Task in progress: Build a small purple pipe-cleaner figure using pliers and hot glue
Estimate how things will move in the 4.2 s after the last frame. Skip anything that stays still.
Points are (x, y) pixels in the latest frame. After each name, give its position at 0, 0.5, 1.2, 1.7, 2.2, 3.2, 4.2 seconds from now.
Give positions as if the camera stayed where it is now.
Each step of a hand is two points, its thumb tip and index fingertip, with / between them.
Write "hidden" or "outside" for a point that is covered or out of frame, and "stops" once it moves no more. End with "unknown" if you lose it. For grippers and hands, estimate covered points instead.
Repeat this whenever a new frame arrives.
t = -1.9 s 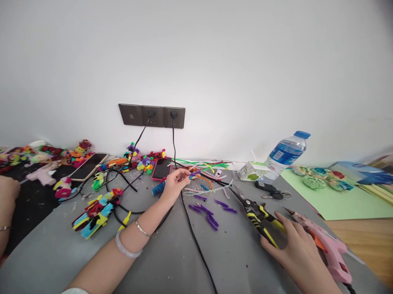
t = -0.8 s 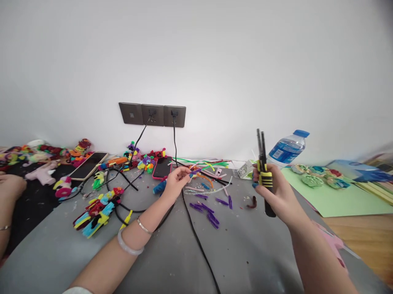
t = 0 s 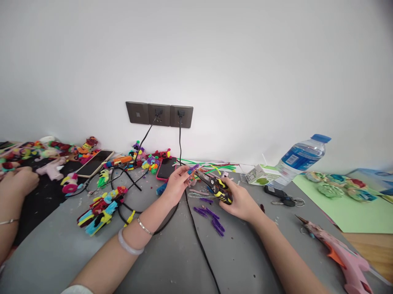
black and yellow pliers: (217, 186) (218, 187) (219, 188) (231, 181) (230, 178) (221, 187) (220, 187)
short purple pipe-cleaner piece: (193, 168) (196, 170) (197, 170) (213, 157) (213, 156) (197, 172) (197, 172)
left hand: (193, 171)/(189, 169) (195, 173)/(192, 172) (195, 174)/(193, 173) (195, 172)/(195, 175) (200, 178)/(200, 184) (197, 179)/(196, 183) (198, 179)/(198, 187)
right hand: (223, 200)/(217, 183) (222, 200)/(217, 184) (223, 200)/(216, 185) (232, 190)/(228, 180) (230, 186)/(225, 182) (226, 195)/(218, 186) (227, 195)/(218, 185)

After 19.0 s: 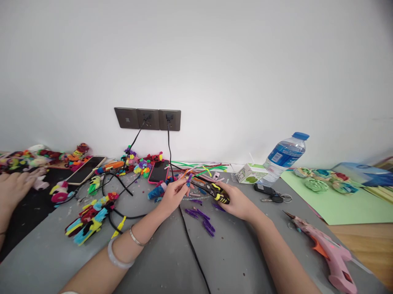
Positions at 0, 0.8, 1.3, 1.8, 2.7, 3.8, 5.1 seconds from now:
black and yellow pliers: (214, 191) (214, 191) (214, 192) (214, 193) (218, 193) (215, 194) (223, 182)
left hand: (190, 183)/(192, 189) (192, 185)/(192, 195) (192, 185)/(193, 193) (189, 186)/(190, 196) (186, 183)/(189, 191) (189, 185)/(192, 195) (186, 178)/(189, 181)
right hand: (220, 201)/(210, 184) (219, 201)/(209, 187) (219, 202)/(209, 185) (218, 203)/(207, 187) (222, 202)/(210, 184) (218, 203)/(210, 195) (222, 189)/(220, 177)

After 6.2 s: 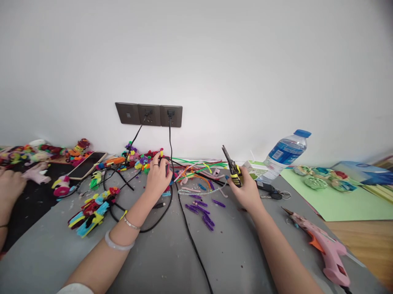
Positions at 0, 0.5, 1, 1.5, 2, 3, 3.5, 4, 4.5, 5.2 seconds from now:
black and yellow pliers: (233, 171) (231, 172) (229, 174) (229, 174) (232, 173) (231, 189) (234, 188) stops
green and white drink carton: (254, 170) (254, 170) (254, 170) (254, 170) (254, 170) (254, 170) (258, 175) (257, 175) (261, 177) (258, 171)
left hand: (168, 171)/(169, 166) (182, 180)/(186, 178) (178, 173)/(178, 177) (180, 174)/(174, 181) (180, 174)/(176, 180) (189, 194)/(201, 193) (190, 193)/(198, 197) (194, 199)/(197, 199) stops
right hand: (228, 178)/(231, 170) (228, 179)/(231, 170) (227, 183)/(231, 174) (226, 183)/(231, 174) (229, 182)/(235, 174) (228, 181)/(234, 176) (232, 177)/(233, 180) (266, 172)/(265, 176) (265, 172)/(277, 172) (256, 172)/(260, 166)

